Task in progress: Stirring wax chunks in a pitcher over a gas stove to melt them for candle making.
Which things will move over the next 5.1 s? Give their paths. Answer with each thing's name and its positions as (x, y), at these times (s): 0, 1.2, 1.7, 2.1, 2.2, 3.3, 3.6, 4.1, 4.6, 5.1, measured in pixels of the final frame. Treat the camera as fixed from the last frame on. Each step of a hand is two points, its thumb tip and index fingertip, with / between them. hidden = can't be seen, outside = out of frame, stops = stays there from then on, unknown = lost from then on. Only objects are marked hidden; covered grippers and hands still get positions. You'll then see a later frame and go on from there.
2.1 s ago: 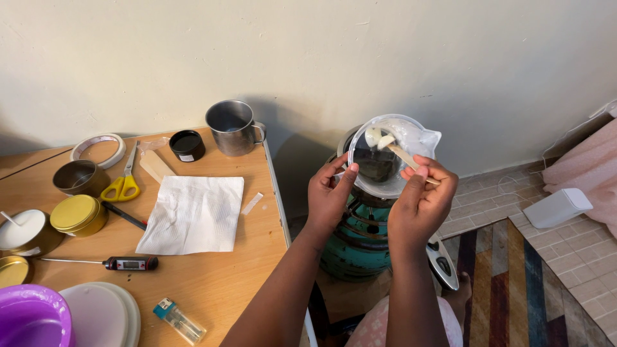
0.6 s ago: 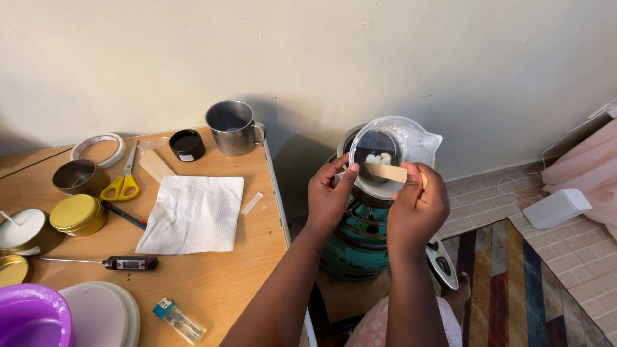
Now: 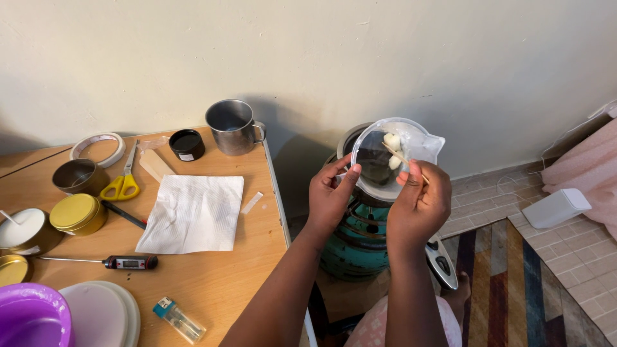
flat wooden stirring stick: (405, 161) (414, 169) (407, 158) (391, 170) (394, 172) (410, 171) (412, 171) (407, 162) (403, 166) (410, 175)
white wax chunks: (392, 147) (389, 152) (375, 167) (367, 161) (365, 162) (392, 152) (393, 147) (382, 136) (368, 165) (362, 155)
right hand: (419, 167)/(414, 164) (428, 170)/(426, 171) (419, 172)/(433, 154) (409, 171)/(413, 159) (416, 170)/(415, 165) (429, 175)/(423, 169) (423, 173)/(425, 170) (414, 175)/(418, 166) (422, 175)/(424, 169) (450, 182)/(448, 168)

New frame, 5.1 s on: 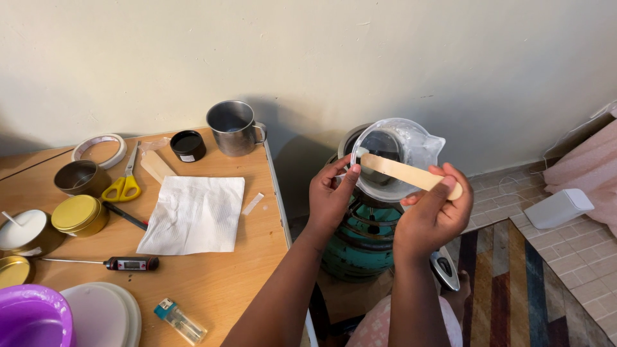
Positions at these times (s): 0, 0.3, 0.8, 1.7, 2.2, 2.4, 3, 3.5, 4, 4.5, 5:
flat wooden stirring stick: (411, 175) (402, 168) (409, 177) (426, 168) (416, 174) (413, 177) (405, 176) (413, 173) (441, 177) (464, 180) (472, 184)
white wax chunks: (362, 156) (370, 169) (389, 160) (389, 159) (383, 165) (375, 166) (365, 153) (367, 145) (388, 135) (407, 130) (409, 131)
right hand: (451, 183)/(450, 169) (441, 177)/(438, 159) (439, 175)/(428, 166) (457, 188)/(449, 174) (444, 174)/(437, 161) (442, 177)/(432, 165) (440, 183)/(434, 172) (452, 193)/(449, 182) (481, 204)/(482, 195) (505, 213)/(514, 207) (519, 220)/(524, 212)

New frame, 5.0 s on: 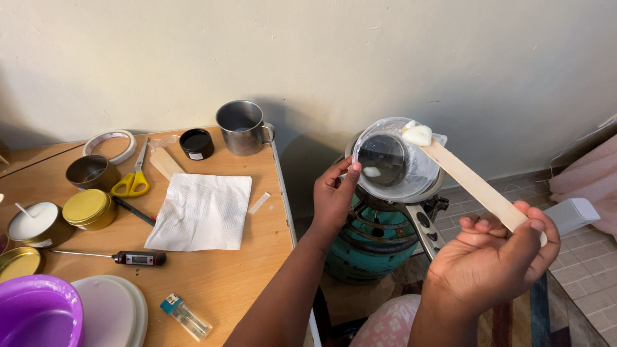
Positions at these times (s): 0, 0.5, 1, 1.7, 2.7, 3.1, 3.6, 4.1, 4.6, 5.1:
flat wooden stirring stick: (480, 189) (463, 190) (423, 184) (421, 181) (411, 172) (416, 171) (421, 179) (413, 182) (400, 182) (403, 182)
white wax chunks: (417, 135) (403, 144) (380, 162) (381, 173) (382, 142) (391, 141) (397, 154) (383, 168) stops
right hand: (526, 226)/(532, 218) (505, 221)/(510, 212) (459, 197)/(457, 189) (447, 190)/(438, 178) (449, 194)/(444, 189) (455, 196)/(452, 190) (460, 197)/(453, 192) (464, 201)/(457, 187) (427, 187)/(427, 177) (436, 187)/(428, 172)

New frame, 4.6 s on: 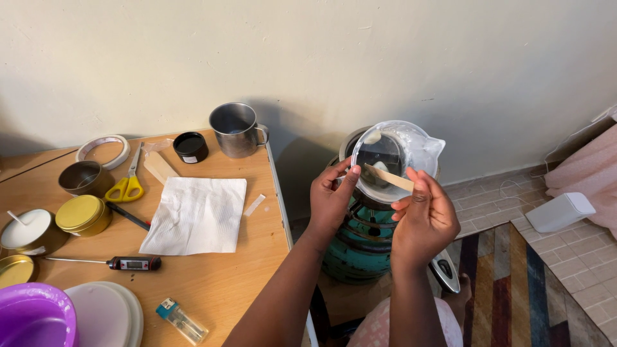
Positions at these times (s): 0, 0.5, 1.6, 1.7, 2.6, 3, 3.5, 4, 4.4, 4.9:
flat wooden stirring stick: (395, 180) (398, 179) (413, 173) (414, 175) (395, 172) (417, 169) (396, 181) (404, 181) (408, 171) (404, 166)
white wax chunks: (378, 169) (379, 166) (385, 144) (386, 149) (378, 170) (377, 169) (385, 162) (393, 155) (387, 144) (387, 141)
right hand: (422, 184)/(421, 174) (430, 184)/(422, 169) (426, 187)/(426, 186) (430, 190)/(427, 187) (417, 182)/(414, 179) (438, 186)/(437, 184) (424, 181)/(412, 175) (422, 180)/(413, 177) stops

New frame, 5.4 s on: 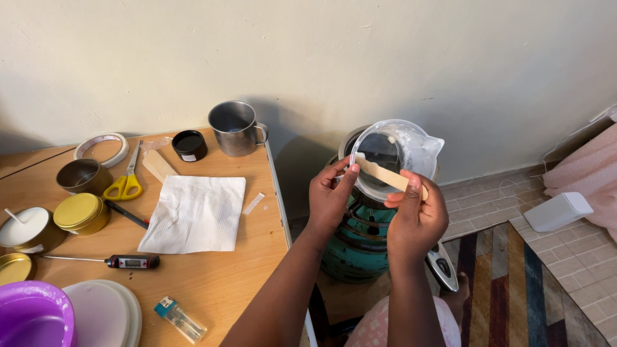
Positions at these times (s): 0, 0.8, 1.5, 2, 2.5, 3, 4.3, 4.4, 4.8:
flat wooden stirring stick: (391, 178) (408, 173) (387, 166) (413, 173) (398, 161) (399, 176) (408, 171) (406, 168) (410, 166)
white wax chunks: (360, 158) (394, 147) (360, 155) (365, 167) (366, 168) (369, 170) (395, 150) (395, 147) (383, 170)
right hand: (418, 180)/(407, 172) (419, 181)/(420, 179) (406, 184)/(396, 161) (444, 194)/(438, 180) (412, 180)/(406, 169) (425, 188)/(419, 178) (425, 184)/(418, 176) (420, 181)/(415, 173) (429, 188)/(428, 175)

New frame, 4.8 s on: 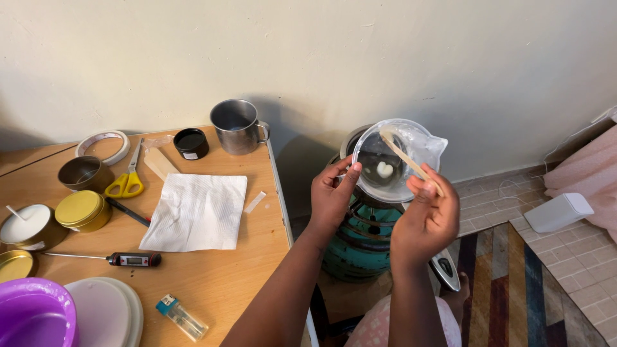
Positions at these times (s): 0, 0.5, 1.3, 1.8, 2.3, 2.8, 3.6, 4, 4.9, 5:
flat wooden stirring stick: (413, 165) (398, 178) (414, 168) (397, 170) (417, 179) (398, 182) (414, 176) (400, 184) (412, 165) (408, 163)
white wax chunks: (385, 170) (376, 157) (393, 142) (370, 145) (371, 161) (370, 161) (393, 150) (388, 165) (391, 138) (388, 134)
right hand: (431, 187)/(431, 174) (426, 184)/(425, 172) (426, 182)/(427, 177) (410, 184)/(412, 165) (441, 190)/(447, 183) (423, 182)/(418, 179) (429, 184)/(427, 181) (424, 183)/(420, 182) (426, 183)/(426, 175) (421, 183)/(422, 174)

